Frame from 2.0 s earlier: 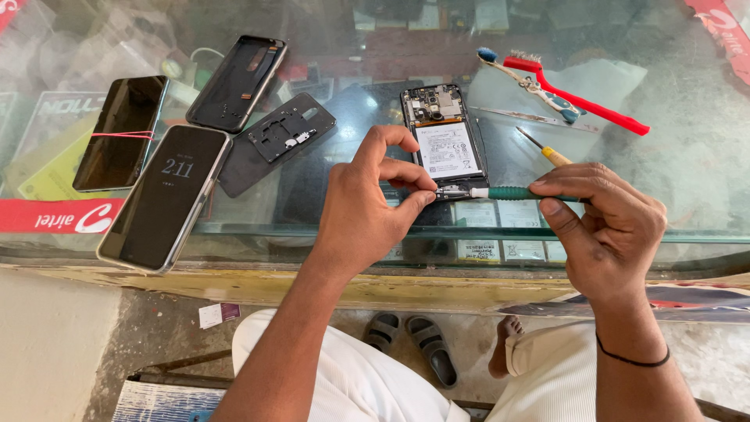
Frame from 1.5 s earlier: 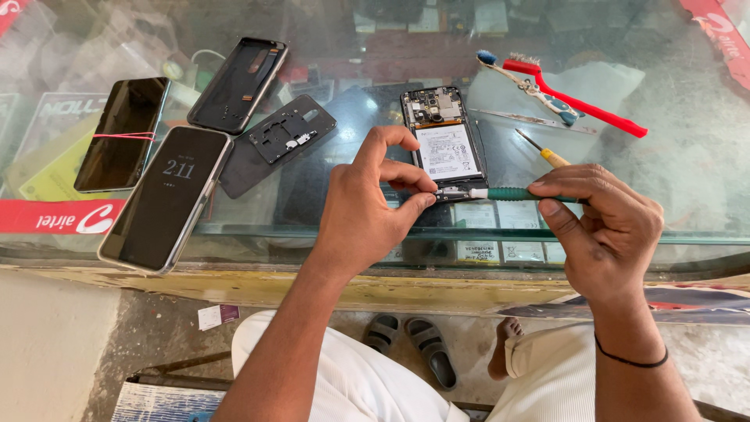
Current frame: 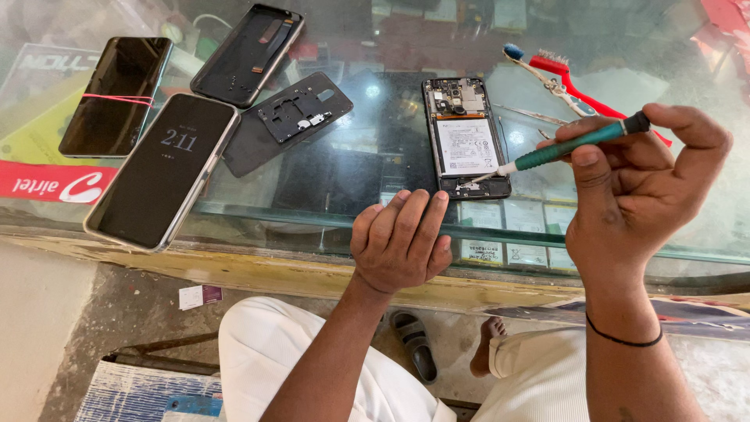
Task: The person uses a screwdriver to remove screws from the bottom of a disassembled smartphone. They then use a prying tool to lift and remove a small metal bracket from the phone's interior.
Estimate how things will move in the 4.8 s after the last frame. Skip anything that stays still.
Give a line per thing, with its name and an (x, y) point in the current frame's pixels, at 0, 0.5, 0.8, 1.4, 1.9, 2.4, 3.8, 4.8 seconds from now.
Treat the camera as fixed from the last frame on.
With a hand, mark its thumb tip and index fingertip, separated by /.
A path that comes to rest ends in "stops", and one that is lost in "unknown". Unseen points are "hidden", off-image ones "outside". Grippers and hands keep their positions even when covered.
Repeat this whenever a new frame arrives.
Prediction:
green-handled precision screwdriver: (554, 152) (543, 156) (541, 157) (501, 149) (495, 137) (487, 138) (502, 138) (484, 148)
right hand: (583, 148)/(644, 131) (562, 150)/(621, 134) (560, 149)/(619, 133) (514, 156)/(561, 119) (482, 155)/(536, 89) (475, 162)/(528, 99) (480, 161)/(533, 89) (460, 177)/(514, 104)

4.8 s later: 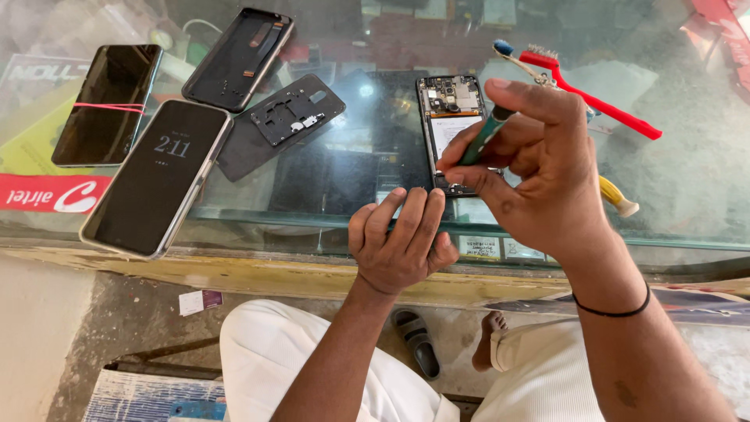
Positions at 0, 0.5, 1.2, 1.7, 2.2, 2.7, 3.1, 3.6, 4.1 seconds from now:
green-handled precision screwdriver: (477, 144) (485, 138) (482, 147) (486, 140) (463, 143) (484, 143) (630, 131) (627, 168) (617, 179)
left hand: (442, 231)/(437, 193) (441, 229)/(438, 192) (442, 228)/(438, 191) (442, 229)/(436, 192) (442, 230)/(437, 192) (440, 224)/(437, 190) (432, 218)/(428, 182) (424, 236)/(420, 202) (433, 245)/(441, 215)
right hand: (454, 174)/(505, 100) (452, 171)/(517, 86) (458, 176)/(512, 99) (441, 171)/(517, 80) (446, 172)/(480, 89) (435, 158)/(519, 91) (567, 138)/(694, 115) (575, 173)/(692, 157) (570, 189)/(690, 159)

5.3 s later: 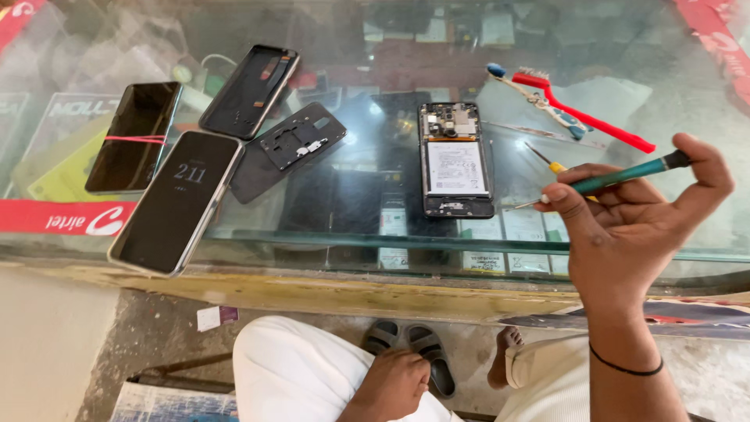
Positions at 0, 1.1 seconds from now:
green-handled precision screwdriver: (604, 182) (629, 170)
left hand: (427, 390)/(421, 383) (453, 402)/(443, 387)
right hand: (559, 184)/(656, 151) (591, 167)/(698, 164)

